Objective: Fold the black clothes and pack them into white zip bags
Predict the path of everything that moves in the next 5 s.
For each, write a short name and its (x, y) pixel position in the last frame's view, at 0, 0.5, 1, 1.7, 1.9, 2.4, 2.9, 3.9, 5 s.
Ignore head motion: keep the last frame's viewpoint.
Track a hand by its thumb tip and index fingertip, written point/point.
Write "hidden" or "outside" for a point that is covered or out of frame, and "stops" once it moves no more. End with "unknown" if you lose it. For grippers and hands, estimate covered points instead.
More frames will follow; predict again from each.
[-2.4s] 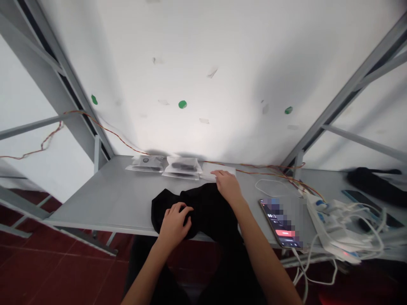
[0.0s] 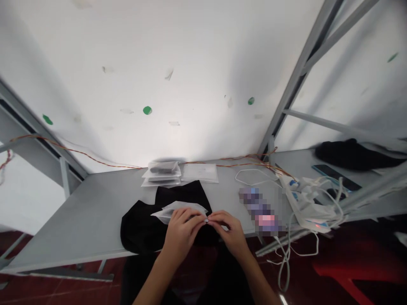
frosted white zip bag: (180, 212) (188, 213) (189, 214) (179, 209) (177, 206) (175, 212) (158, 219) (151, 228) (197, 173)
black garment: hidden hidden hidden hidden hidden hidden (207, 208) (190, 223) (200, 209)
left hand: (203, 220)/(206, 218) (182, 218)/(186, 218) (160, 220)/(164, 218) (166, 240)/(172, 236) (159, 220)/(161, 219) (168, 219)/(167, 219) (149, 217)/(147, 219) (135, 241)/(128, 228) (202, 213)/(197, 192)
right hand: (211, 222)/(208, 222) (216, 215)/(213, 220) (222, 209)/(220, 211) (195, 191)/(198, 182) (192, 200)/(192, 196) (182, 205)/(181, 197) (214, 208)/(213, 196) (156, 200)/(159, 198) (209, 196)/(205, 192)

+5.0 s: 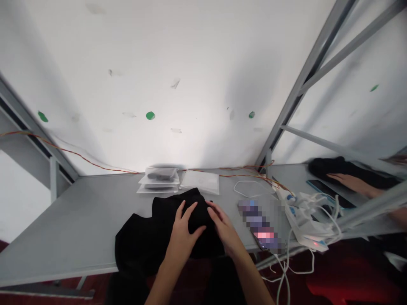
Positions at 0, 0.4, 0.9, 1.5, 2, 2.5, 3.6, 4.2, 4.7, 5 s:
black garment: (198, 220) (193, 222) (169, 233) (169, 238) (171, 224) (168, 229) (168, 229) (172, 240) (167, 228) (169, 218)
left hand: (201, 224)/(196, 201) (191, 224)/(200, 204) (128, 231)/(100, 226) (150, 264)/(144, 265) (153, 193)/(154, 190) (160, 266)/(161, 240) (165, 242)/(163, 222) (168, 237)/(171, 225) (167, 223)/(165, 206) (167, 213)/(163, 198)
right hand: (209, 206)/(204, 201) (207, 217)/(203, 211) (206, 218)/(206, 210) (225, 234)/(219, 220) (199, 176)/(194, 169) (174, 253)/(175, 225) (186, 241)/(189, 219) (194, 229)/(198, 217) (182, 213)/(184, 198) (180, 202)/(181, 190)

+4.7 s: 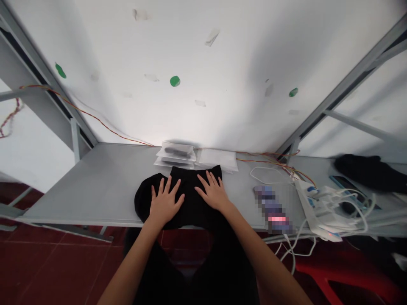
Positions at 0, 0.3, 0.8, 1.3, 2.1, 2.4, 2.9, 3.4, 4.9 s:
frosted white zip bag with label: (177, 152) (177, 152) (177, 152) (176, 153) (189, 194) (188, 194) (188, 194) (202, 196) (181, 208)
black garment: (183, 199) (185, 191) (184, 195) stops
left hand: (182, 196)/(180, 180) (182, 187)/(178, 173) (182, 191)/(178, 176) (156, 152)/(158, 151) (179, 206)/(183, 199) (210, 209)/(213, 209) (209, 208)/(212, 207) (171, 202)/(176, 204) (164, 207)/(159, 199)
right hand: (196, 188)/(199, 175) (194, 178)/(195, 168) (190, 200)/(191, 186) (193, 161)/(191, 159) (217, 206)/(210, 199) (219, 204)/(215, 201) (213, 207)/(212, 208) (232, 199)/(231, 204) (202, 195)/(202, 189)

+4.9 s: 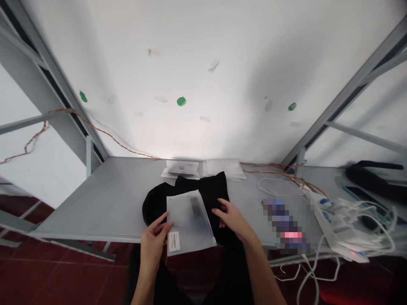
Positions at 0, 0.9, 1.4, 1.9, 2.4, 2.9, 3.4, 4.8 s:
frosted white zip bag with label: (189, 222) (175, 216) (224, 162) (224, 168) stops
black garment: (215, 216) (215, 213) (215, 213) (220, 214) (196, 213) (194, 212) (197, 212) (186, 209)
left hand: (173, 221)/(167, 212) (150, 225)/(140, 211) (219, 167)/(219, 164) (231, 229)/(230, 205) (169, 207)/(161, 201) (148, 206)/(145, 205) (173, 220)/(176, 222) (189, 209)/(188, 193)
right hand: (210, 208)/(209, 202) (192, 193)/(184, 185) (249, 160)/(251, 157) (239, 199)/(235, 193) (220, 209)/(222, 193) (235, 210)/(234, 201) (237, 228)/(240, 229) (197, 213)/(198, 200)

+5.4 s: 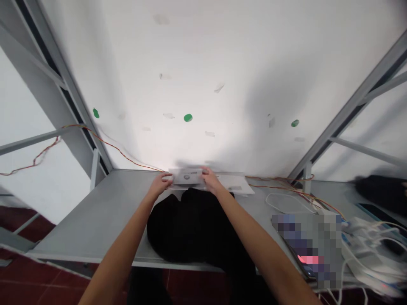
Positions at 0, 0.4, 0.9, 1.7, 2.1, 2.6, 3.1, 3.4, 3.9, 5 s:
frosted white zip bag: (187, 177) (202, 219) (200, 215) (216, 217) (206, 211) (199, 232) (188, 228) (181, 233) (183, 219) (234, 183)
black garment: hidden hidden hidden hidden hidden hidden (222, 228) (225, 230) (226, 238) (228, 222)
left hand: (177, 178)/(174, 176) (185, 218)/(189, 211) (223, 233)/(226, 233) (199, 209)/(200, 209) (201, 204)/(191, 210) (190, 232)/(181, 234) (178, 230)/(167, 237) (168, 243)/(158, 237) (167, 230)/(157, 222) (246, 242)/(231, 218)
right hand: (198, 171)/(197, 166) (234, 227)/(224, 215) (234, 236)/(227, 231) (239, 219)/(242, 210) (229, 202)/(233, 189) (213, 224)/(213, 222) (222, 222)/(222, 211) (227, 208)/(227, 199) (213, 201)/(205, 188) (245, 200)/(240, 196)

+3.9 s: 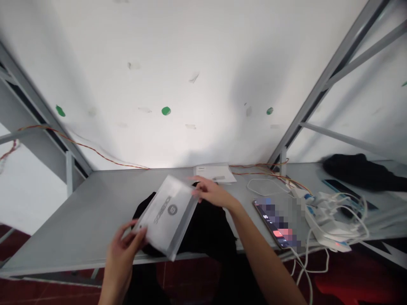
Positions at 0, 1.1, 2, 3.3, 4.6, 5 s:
frosted white zip bag: (167, 215) (218, 175) stops
black garment: (207, 227) (210, 212) (192, 223) (192, 217) (184, 220) (184, 220)
left hand: (149, 228)/(141, 221) (227, 227)/(213, 208) (181, 226)/(179, 213) (186, 209)/(189, 188) (168, 248)/(157, 256) (184, 220)/(181, 204)
right hand: (194, 194)/(187, 183) (226, 189)/(222, 186) (215, 224)/(214, 217) (216, 179)/(213, 175) (203, 245)/(198, 225) (192, 217)/(194, 204)

